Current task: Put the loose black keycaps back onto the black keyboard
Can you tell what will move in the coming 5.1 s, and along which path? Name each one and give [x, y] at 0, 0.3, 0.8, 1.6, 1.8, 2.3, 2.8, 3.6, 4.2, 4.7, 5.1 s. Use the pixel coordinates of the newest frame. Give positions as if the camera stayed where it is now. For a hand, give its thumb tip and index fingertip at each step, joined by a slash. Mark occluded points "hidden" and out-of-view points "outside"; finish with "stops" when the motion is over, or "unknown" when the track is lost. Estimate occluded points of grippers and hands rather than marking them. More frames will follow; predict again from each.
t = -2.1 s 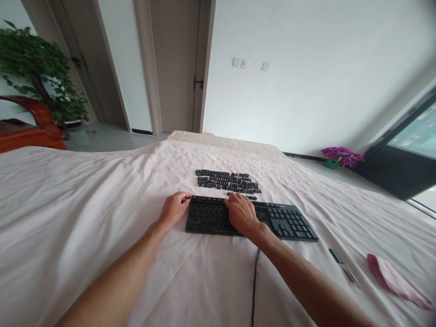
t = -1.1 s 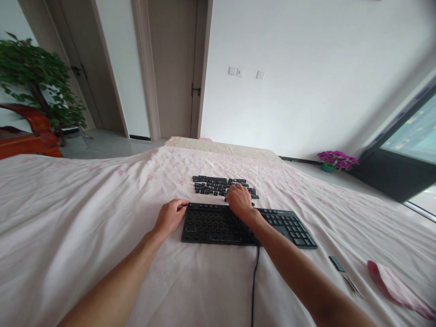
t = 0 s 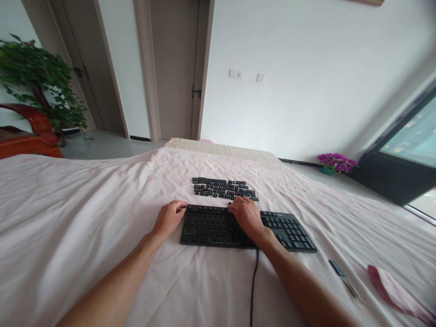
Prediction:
right hand: [230, 208]/[228, 211] [230, 209]/[229, 214] [237, 219]/[226, 208] [234, 201]/[232, 205] [233, 200]/[232, 204] [231, 200]/[231, 202] [237, 206]/[234, 209] [237, 213]/[233, 212] [246, 207]/[237, 204] [241, 203]/[236, 204] [235, 202]/[234, 203]

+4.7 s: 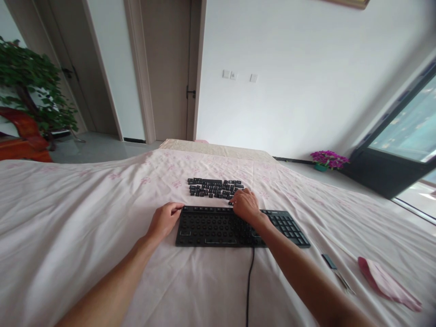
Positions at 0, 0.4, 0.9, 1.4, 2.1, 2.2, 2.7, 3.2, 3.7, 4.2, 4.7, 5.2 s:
right hand: [236, 202]/[231, 204] [230, 202]/[229, 202] [236, 208]/[234, 209] [236, 210]/[235, 215] [236, 208]/[234, 212] [236, 208]/[234, 212] [239, 217]/[233, 213] [277, 208]/[273, 198] [292, 215]/[296, 210] [293, 214]/[293, 209] [253, 207]/[248, 205] [240, 201]/[236, 203]

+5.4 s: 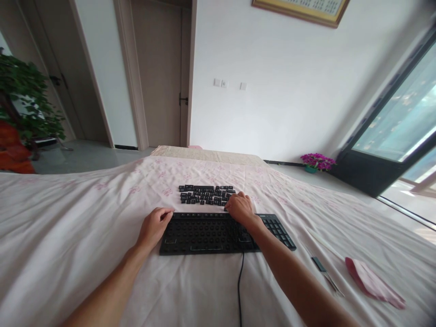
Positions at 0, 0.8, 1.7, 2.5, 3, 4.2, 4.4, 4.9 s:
right hand: [229, 206]/[226, 209] [231, 211]/[228, 210] [232, 218]/[227, 217] [230, 214]/[228, 215] stops

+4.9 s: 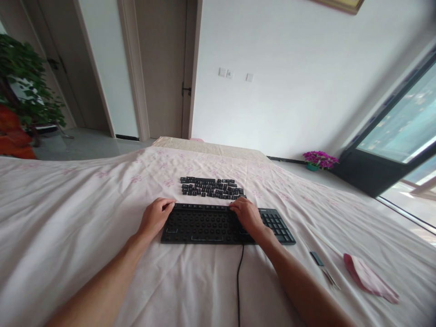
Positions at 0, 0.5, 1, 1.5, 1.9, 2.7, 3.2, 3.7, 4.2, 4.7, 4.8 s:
right hand: [233, 206]/[229, 208] [231, 207]/[230, 211] [235, 217]/[228, 213] [241, 202]/[235, 202] [236, 201]/[233, 203] [237, 206]/[235, 207] [238, 209]/[237, 214] [238, 209]/[235, 212] [239, 210]/[236, 213] [241, 219]/[234, 214] [241, 218]/[235, 214]

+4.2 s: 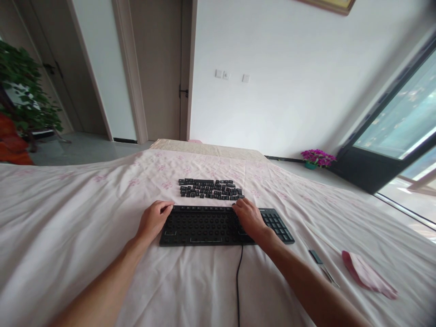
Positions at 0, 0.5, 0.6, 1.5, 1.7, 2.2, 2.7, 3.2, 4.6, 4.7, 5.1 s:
right hand: [237, 211]/[235, 214] [240, 219]/[233, 215] [240, 218]/[233, 215] [237, 202]/[234, 203] [236, 201]/[234, 203] [241, 208]/[238, 207] [239, 208]/[239, 213] [242, 209]/[238, 212] [246, 213]/[240, 213] [248, 204]/[241, 204] [247, 205]/[238, 204]

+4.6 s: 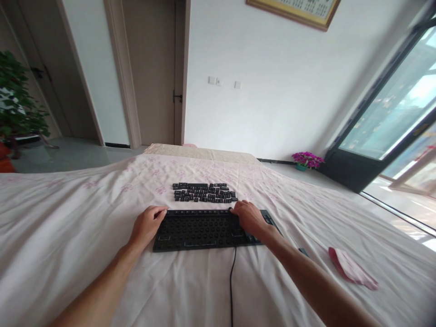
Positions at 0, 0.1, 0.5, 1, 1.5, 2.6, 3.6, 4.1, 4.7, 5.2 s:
right hand: [239, 215]/[233, 216] [241, 206]/[234, 207] [240, 207]/[232, 206] [234, 206]/[231, 206] [235, 206]/[234, 207] [239, 205]/[237, 205] [239, 209]/[235, 212] [238, 211]/[237, 216] [244, 216]/[237, 216] [275, 216]/[274, 211]

